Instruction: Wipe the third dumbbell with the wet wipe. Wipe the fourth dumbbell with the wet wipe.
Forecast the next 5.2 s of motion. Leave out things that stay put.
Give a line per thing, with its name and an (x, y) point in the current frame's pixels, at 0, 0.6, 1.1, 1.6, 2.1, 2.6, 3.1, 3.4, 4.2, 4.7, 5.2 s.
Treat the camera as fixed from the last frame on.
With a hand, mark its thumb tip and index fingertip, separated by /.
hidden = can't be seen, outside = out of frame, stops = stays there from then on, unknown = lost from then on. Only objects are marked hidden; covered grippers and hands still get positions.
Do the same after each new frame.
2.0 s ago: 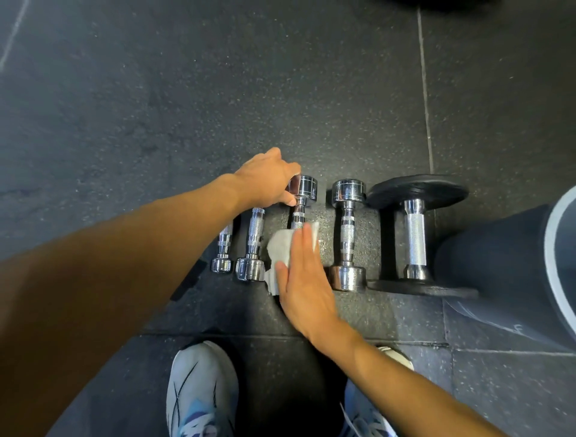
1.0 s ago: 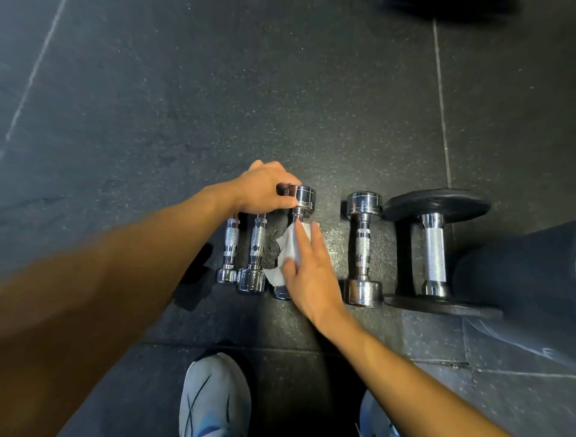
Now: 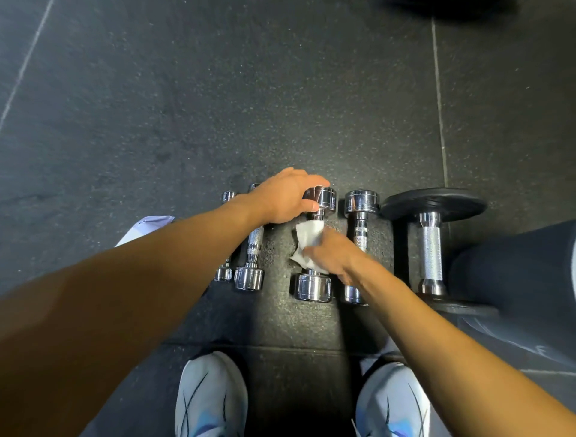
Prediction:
white wet wipe: (307, 243) (316, 239) (312, 252) (309, 244) (304, 250) (297, 282) (293, 288) (315, 260) (362, 206) (341, 205) (346, 210)
large chrome dumbbell: (316, 244) (320, 247) (316, 245) (314, 241) (315, 242) (312, 240) (312, 241) (301, 242) (286, 237) stops
large chrome dumbbell: (360, 246) (360, 246) (360, 246) (360, 246) (360, 246) (360, 246) (360, 246) (360, 246) (347, 246) stops
left hand: (316, 205)/(327, 184) (329, 204)/(318, 188) (330, 205)/(323, 190) (304, 201)/(309, 200) (323, 205)/(329, 190) (320, 205)/(324, 191) (319, 205)/(322, 193) (307, 203)/(303, 187) (340, 256)/(344, 253) (336, 257)/(346, 253) (349, 262)/(350, 252)
right hand: (300, 254)/(306, 251) (303, 222)/(299, 223) (317, 259)/(323, 251) (298, 240)/(296, 240) (307, 252)/(323, 246) (298, 312)/(301, 275) (322, 319)/(296, 290) (338, 294)/(326, 264) (371, 220)/(360, 219) (355, 253)/(336, 227) (373, 224)/(347, 215)

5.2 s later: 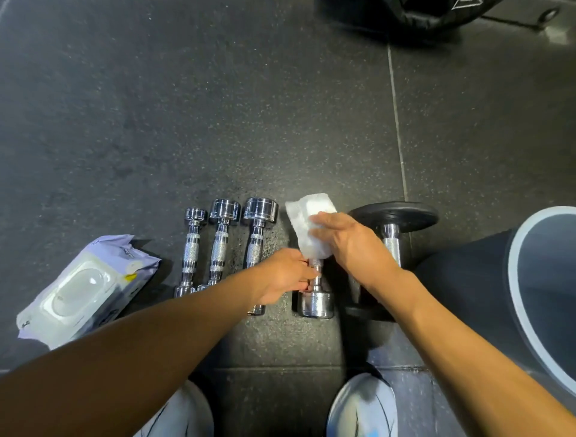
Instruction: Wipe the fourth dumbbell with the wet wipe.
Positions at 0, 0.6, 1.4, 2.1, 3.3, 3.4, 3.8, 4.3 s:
white wet wipe: (311, 223) (315, 270) (286, 287) (281, 280) (282, 292) (282, 292) (314, 285) (310, 290)
large chrome dumbbell: (315, 260) (321, 259) (298, 254) (299, 254) (300, 253) (300, 253) (301, 253) (292, 252)
left hand: (316, 276)/(317, 265) (321, 237)/(328, 259) (307, 247)/(304, 255) (307, 248)/(304, 255) (308, 250)/(302, 250) (308, 250)/(302, 248) (311, 250)/(301, 249) (304, 251)/(291, 256)
right hand: (337, 237)/(312, 229) (324, 284)/(312, 287) (279, 322)/(277, 312) (282, 316)/(274, 301) (268, 332)/(275, 306) (271, 330)/(275, 299) (295, 313)/(320, 276) (285, 320)/(295, 293)

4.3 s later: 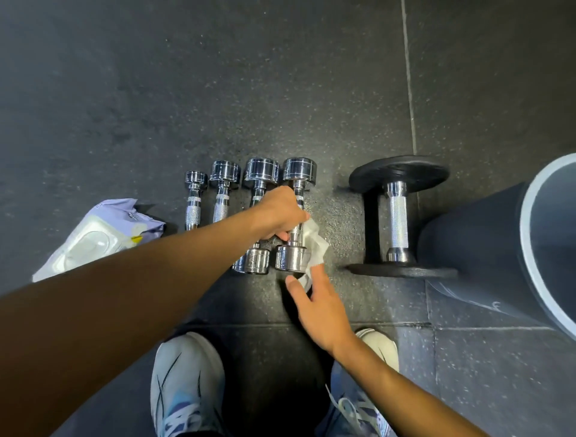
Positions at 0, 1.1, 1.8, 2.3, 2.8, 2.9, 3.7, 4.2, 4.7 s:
white wet wipe: (313, 250) (310, 253) (313, 251) (321, 253) (334, 176) (329, 161) (313, 163) (313, 175) (309, 162)
large chrome dumbbell: (295, 214) (320, 218) (305, 222) (314, 223) (311, 227) (311, 229) (319, 228) (315, 228) (314, 230)
left hand: (308, 213)/(295, 217) (332, 225)/(323, 218) (322, 219)/(312, 226) (323, 213)/(317, 215) (314, 218)/(316, 225) (309, 220)/(317, 224) (332, 236)/(327, 228) (318, 227)/(328, 233) (328, 234)/(316, 230)
right hand: (289, 278)/(299, 254) (295, 315)/(299, 267) (293, 302)/(299, 260) (298, 311)/(307, 267) (329, 210)/(334, 178) (316, 188)/(320, 164) (317, 176)/(315, 162) (313, 201)/(311, 184) (297, 185)/(293, 174)

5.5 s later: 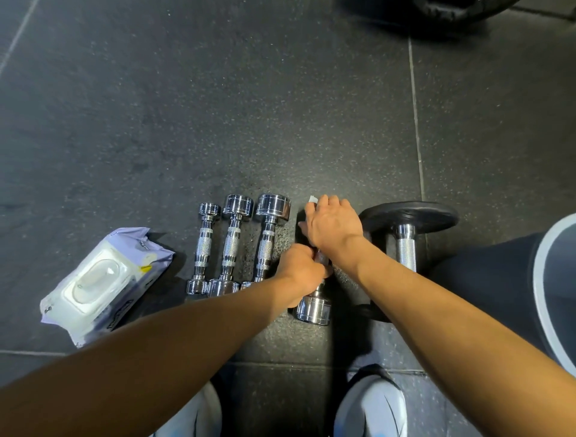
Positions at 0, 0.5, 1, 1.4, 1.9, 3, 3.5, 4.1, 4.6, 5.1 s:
white wet wipe: (312, 202) (329, 228) (305, 210) (323, 242) (303, 311) (316, 304) (321, 298) (307, 269) (300, 267) (290, 265)
large chrome dumbbell: (320, 265) (309, 264) (310, 263) (307, 261) (306, 259) (320, 261) (323, 260) (311, 258) (308, 258) (303, 258)
left hand: (328, 271)/(323, 271) (318, 270)/(318, 264) (315, 267)/(315, 262) (312, 271)/(313, 262) (310, 260)/(309, 262) (333, 260)/(320, 259) (335, 266)/(329, 260) (317, 239)/(310, 254) (308, 235)/(309, 251) (297, 236)/(299, 253)
right hand: (304, 213)/(316, 206) (340, 217)/(334, 227) (315, 197)/(314, 209) (326, 232)/(327, 240) (318, 340)/(306, 295) (305, 329)/(300, 305) (300, 322)/(302, 297) (303, 289)/(298, 267) (301, 284)/(297, 269) (298, 266)/(284, 266)

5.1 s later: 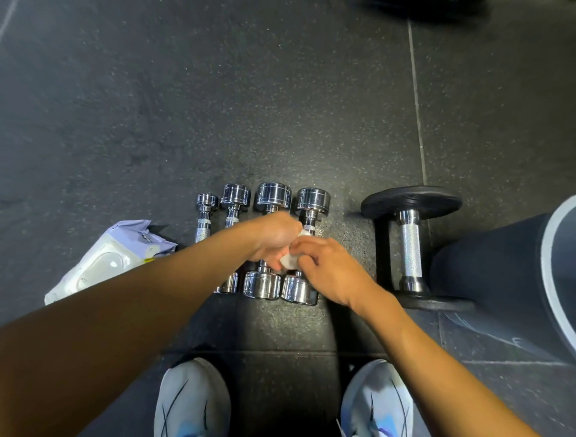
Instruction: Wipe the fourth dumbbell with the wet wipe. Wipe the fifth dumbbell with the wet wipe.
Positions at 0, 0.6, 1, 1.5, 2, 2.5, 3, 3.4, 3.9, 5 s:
white wet wipe: (293, 254) (313, 234) (327, 254) (339, 242) (329, 242) (304, 238) (306, 239) (378, 232) (408, 236) (376, 271)
smallest chrome dumbbell: (203, 234) (203, 234) (203, 234) (203, 234) (203, 234) (212, 241) (212, 245) (214, 245) (223, 220) (223, 220)
small chrome dumbbell: (230, 237) (230, 237) (230, 237) (230, 237) (230, 237) (238, 241) (239, 241) (240, 241) (248, 242) (248, 242)
large chrome dumbbell: (306, 246) (324, 249) (337, 252) (337, 252) (336, 252) (308, 247) stops
dumbbell with black plates: (411, 250) (411, 250) (411, 250) (411, 250) (411, 250) (411, 250) (411, 250) (411, 250) (411, 250) (393, 249)
left hand: (300, 224)/(302, 241) (292, 223)/(291, 231) (303, 239)/(301, 245) (301, 231)/(301, 242) (236, 214)/(188, 205) (240, 224)/(206, 223) (250, 231)/(216, 241) (247, 229)/(203, 233) (361, 214)/(356, 196) (388, 200)/(413, 196)
right hand: (302, 254)/(288, 255) (311, 239)/(312, 241) (323, 263)/(322, 264) (341, 249)/(348, 239) (334, 256)/(348, 235) (304, 247)/(319, 232) (307, 239)/(318, 230) (397, 224)/(408, 229) (432, 220)/(426, 221) (376, 269)/(392, 266)

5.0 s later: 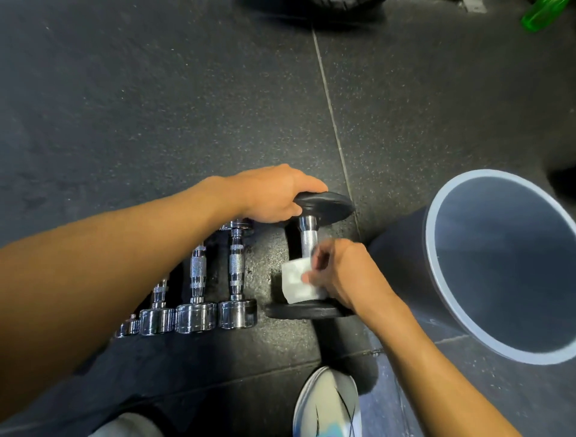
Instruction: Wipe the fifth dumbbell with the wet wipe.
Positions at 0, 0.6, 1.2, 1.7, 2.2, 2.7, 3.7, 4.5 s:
white wet wipe: (301, 280) (299, 286) (306, 285) (298, 242) (302, 242) (295, 233) (299, 257) (302, 259)
left hand: (297, 209)/(321, 201) (294, 211)/(319, 201) (293, 207)/(314, 193) (291, 207)/(311, 190) (289, 207)/(310, 191) (286, 208)/(308, 192) (282, 208)/(306, 193) (288, 209)/(309, 197)
right hand: (302, 278)/(316, 272) (298, 295)/(325, 284) (308, 291)/(327, 282) (295, 232)/(288, 231) (295, 232)/(303, 240) (280, 228)/(282, 233) (278, 263)/(281, 260) (275, 252)/(285, 256)

